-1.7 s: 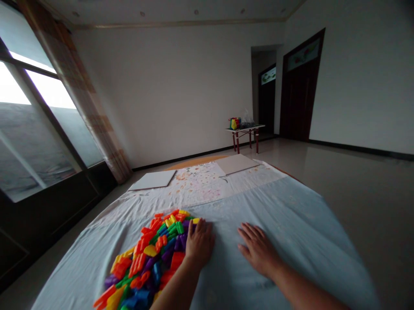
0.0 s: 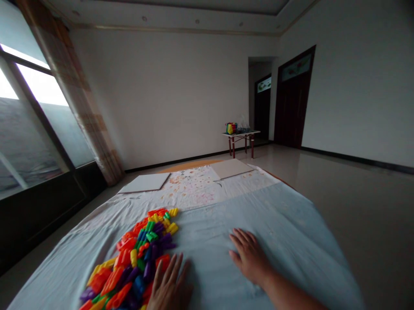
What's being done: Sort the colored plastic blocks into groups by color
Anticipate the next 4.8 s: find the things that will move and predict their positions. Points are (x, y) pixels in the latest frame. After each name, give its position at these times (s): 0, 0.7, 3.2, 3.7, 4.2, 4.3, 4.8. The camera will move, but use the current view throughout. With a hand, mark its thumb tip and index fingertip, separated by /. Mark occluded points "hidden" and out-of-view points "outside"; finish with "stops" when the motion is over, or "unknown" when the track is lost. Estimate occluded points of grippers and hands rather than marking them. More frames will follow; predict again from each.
pile of colored plastic blocks: (135, 260) (123, 280) (123, 280) (123, 280) (123, 280) (126, 274) (125, 267)
left hand: (188, 283)/(191, 260) (182, 302)/(186, 274) unknown
right hand: (232, 252)/(229, 237) (257, 251)/(254, 238) (239, 267)/(235, 251) stops

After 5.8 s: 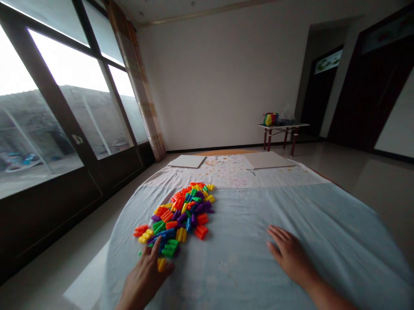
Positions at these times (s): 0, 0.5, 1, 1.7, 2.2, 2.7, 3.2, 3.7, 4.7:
pile of colored plastic blocks: (177, 217) (180, 217) (182, 215) (185, 214) (184, 215) (184, 215) (184, 215) (185, 213) (182, 216)
left hand: (168, 257)/(161, 236) (189, 208)/(184, 203) unknown
right hand: (269, 244)/(266, 232) (269, 245)/(267, 232) (268, 244)/(266, 232) (268, 244)/(266, 232) (269, 244)/(266, 232) (268, 243)/(265, 231) (269, 242)/(265, 230) (270, 240)/(266, 229) (323, 241)/(324, 232)

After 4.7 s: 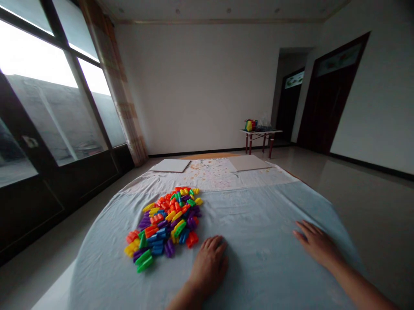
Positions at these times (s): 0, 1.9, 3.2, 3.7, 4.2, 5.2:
pile of colored plastic blocks: (166, 224) (159, 224) (165, 224) (168, 229) (175, 227) (184, 214)
left hand: (225, 260)/(229, 246) (235, 258)/(236, 259) (121, 253)/(122, 244) (121, 249)/(120, 243) (122, 247)/(120, 243) (123, 250)/(118, 243)
right hand: (295, 233)/(296, 225) (188, 220)/(187, 211) (118, 251)/(121, 242) (145, 259)/(149, 248) (189, 237)/(190, 229) (135, 230)/(138, 213)

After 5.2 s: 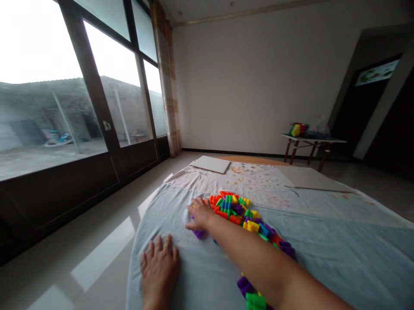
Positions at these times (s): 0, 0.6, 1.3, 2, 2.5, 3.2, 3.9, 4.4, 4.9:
pile of colored plastic blocks: (243, 228) (254, 241) (248, 243) (260, 250) (264, 252) (261, 261) (265, 263) (259, 258) (269, 259)
left hand: (174, 248)/(168, 236) (174, 249)/(167, 237) (172, 251)/(166, 239) (173, 249)/(167, 238) (173, 250)/(166, 238) (174, 247)/(166, 237) (183, 237)/(177, 228) unknown
right hand: (187, 229)/(188, 209) (223, 245)/(224, 233) (215, 203)/(220, 200) (217, 211)/(217, 203) (230, 225)/(229, 222) (242, 224)/(241, 221) outside/(312, 267) (285, 221)/(285, 214) (282, 228)/(275, 218)

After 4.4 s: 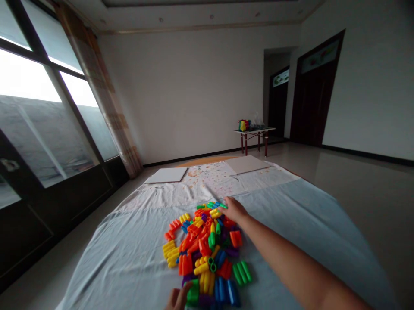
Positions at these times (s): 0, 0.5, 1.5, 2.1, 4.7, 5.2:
right hand: (220, 209)/(222, 202) (214, 215)/(211, 210) (224, 232)/(226, 219) (209, 235)/(208, 212) (271, 216)/(268, 207) (206, 207)/(207, 202)

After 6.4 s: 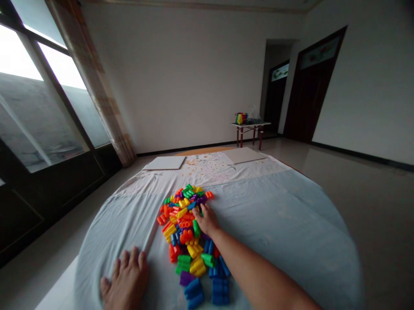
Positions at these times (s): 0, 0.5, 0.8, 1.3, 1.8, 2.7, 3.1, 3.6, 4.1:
pile of colored plastic blocks: (190, 234) (191, 234) (188, 236) (183, 226) (183, 221) (184, 222) (184, 220) (188, 220) (188, 221)
blue plastic block: (221, 291) (221, 291) (209, 292) (222, 275) (221, 272) hidden hidden hidden hidden
left hand: (141, 261)/(137, 248) (156, 253)/(148, 243) (192, 294)/(184, 258) (182, 268)/(176, 252) (176, 237)/(172, 231) (208, 247)/(206, 236) (203, 219)/(196, 210) (172, 225)/(168, 221) (191, 212)/(189, 207)
right hand: (194, 210)/(200, 204) (235, 293)/(226, 231) (218, 300)/(212, 238) (197, 258)/(195, 225) (219, 288)/(215, 265) (236, 227)/(233, 229) stops

